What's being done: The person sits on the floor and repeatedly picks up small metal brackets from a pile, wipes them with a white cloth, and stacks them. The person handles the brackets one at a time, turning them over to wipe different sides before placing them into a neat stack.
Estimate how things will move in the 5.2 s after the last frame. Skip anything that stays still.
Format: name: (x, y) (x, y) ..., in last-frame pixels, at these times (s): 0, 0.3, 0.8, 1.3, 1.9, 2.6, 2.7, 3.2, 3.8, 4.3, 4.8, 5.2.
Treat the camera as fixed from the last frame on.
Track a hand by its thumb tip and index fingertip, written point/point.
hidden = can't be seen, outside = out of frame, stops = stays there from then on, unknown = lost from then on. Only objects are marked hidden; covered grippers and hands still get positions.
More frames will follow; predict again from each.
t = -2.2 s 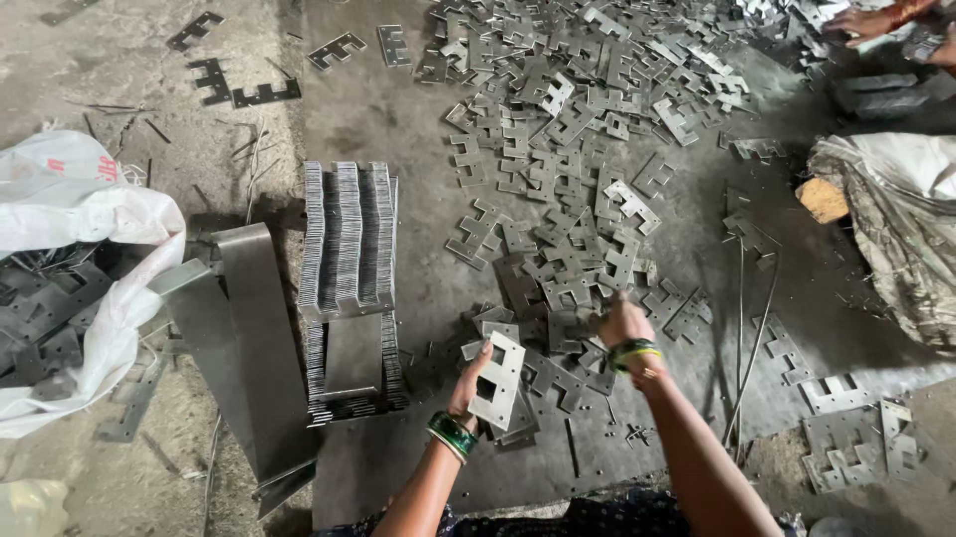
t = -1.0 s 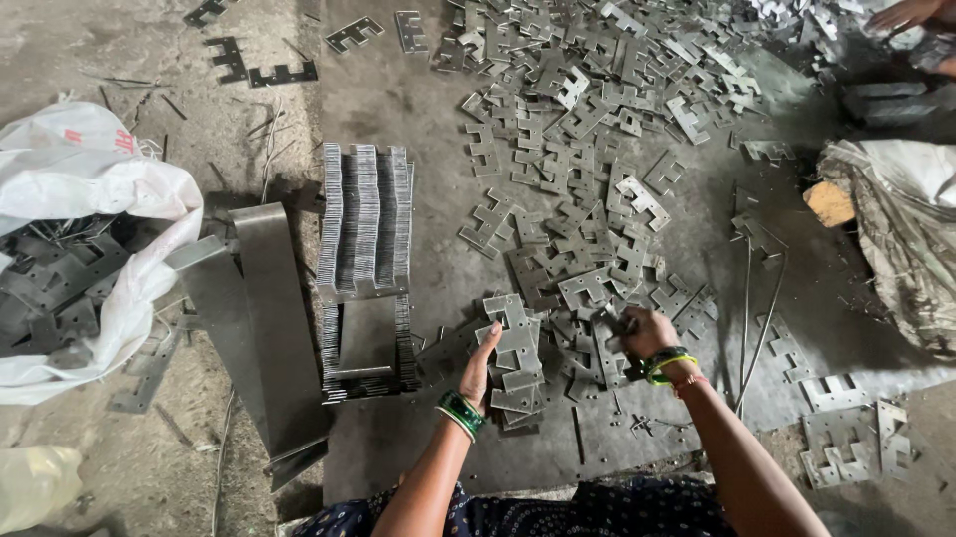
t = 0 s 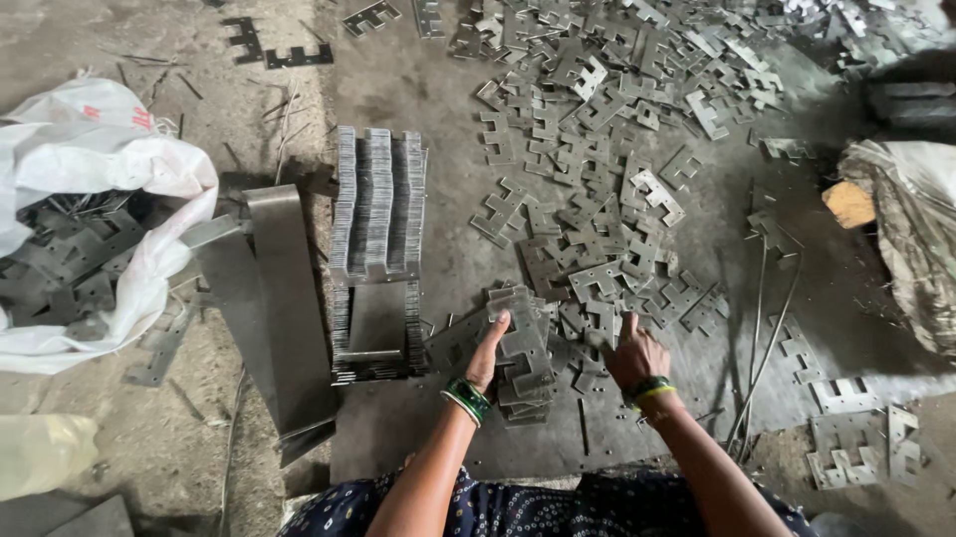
bunch of E-shaped metal plates: (523, 355) (524, 358) (518, 364) (513, 354) (511, 360) (512, 349) (513, 350) (508, 347) (511, 347) (462, 307) (372, 321) (359, 299)
left hand: (498, 319)/(515, 316) (495, 316)/(503, 311) (491, 323)/(495, 313) (477, 320)/(481, 306) (479, 314)/(503, 312) (491, 318)/(515, 324) (495, 324)/(510, 321) (490, 316)/(514, 322) (496, 312)/(520, 321) (470, 317)/(470, 280) (279, 271)/(262, 239) (261, 274)/(284, 263)
right hand: (605, 343)/(626, 322) (612, 331)/(621, 317) (613, 294)/(596, 262) (615, 294)/(613, 282) (599, 310)/(594, 276) (606, 302)/(587, 274) (608, 306)/(583, 279) (616, 317)/(611, 303) (604, 323)/(578, 300) (500, 328)/(550, 247) (405, 329)/(425, 278) (379, 325)/(435, 262)

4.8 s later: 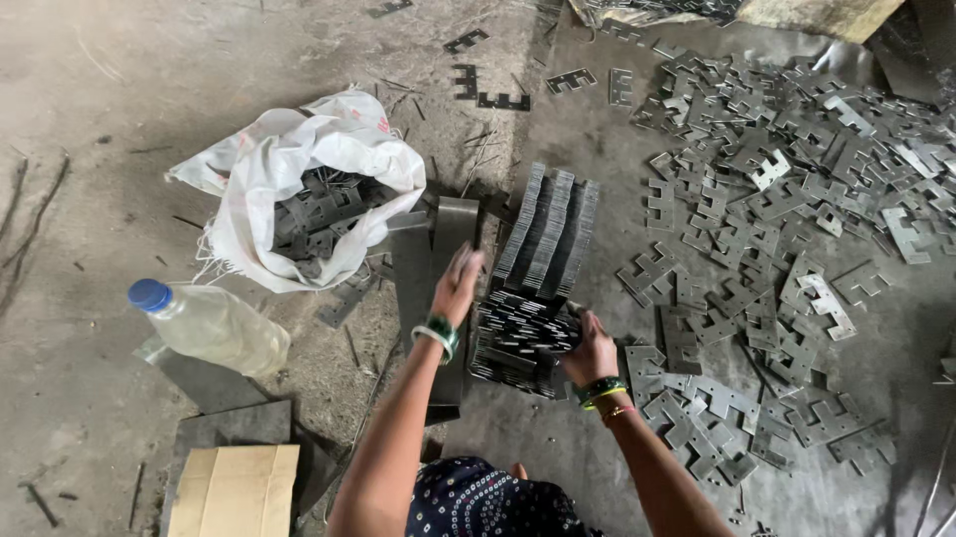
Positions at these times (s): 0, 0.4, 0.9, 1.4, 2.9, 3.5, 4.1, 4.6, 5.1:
bunch of E-shaped metal plates: (530, 324) (526, 304) (527, 294) stops
small stack of E-shaped metal plates: hidden hidden hidden hidden (602, 384) (603, 364) (580, 338) (616, 375) (614, 380)
E-shaped metal plate: hidden hidden hidden hidden hidden (727, 385) (727, 385) (696, 383) (676, 381)
left hand: (485, 261)/(471, 242) (462, 266)/(471, 268) (487, 259)/(466, 249) (604, 306)/(607, 308) (599, 321)/(593, 319) (593, 311)/(587, 314) (579, 299)/(561, 307) (610, 314)/(619, 335) (626, 323)/(616, 338)
right hand: (551, 343)/(579, 306) (529, 335)/(590, 296) (522, 318)/(573, 275) (676, 401)/(679, 384) (674, 363)/(683, 337) (657, 385)/(660, 348) (634, 414)/(625, 383) (683, 403)/(679, 379) (712, 380)/(715, 358)

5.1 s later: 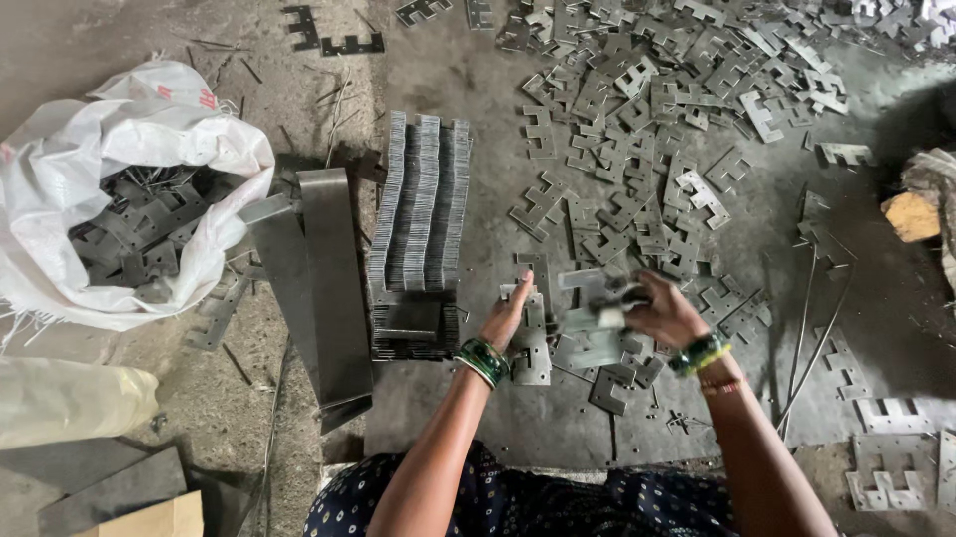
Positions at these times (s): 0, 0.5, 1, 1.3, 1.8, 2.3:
left hand: (528, 278)/(524, 289) (516, 273)/(511, 289) (521, 279)/(507, 304) (529, 278)/(521, 286) (528, 277)/(533, 291) (531, 281)/(531, 287)
right hand: (620, 313)/(621, 290) (613, 282)/(620, 268) (587, 290)/(606, 283) (587, 327)/(595, 303) (621, 319)/(610, 299) (632, 368)/(614, 357)

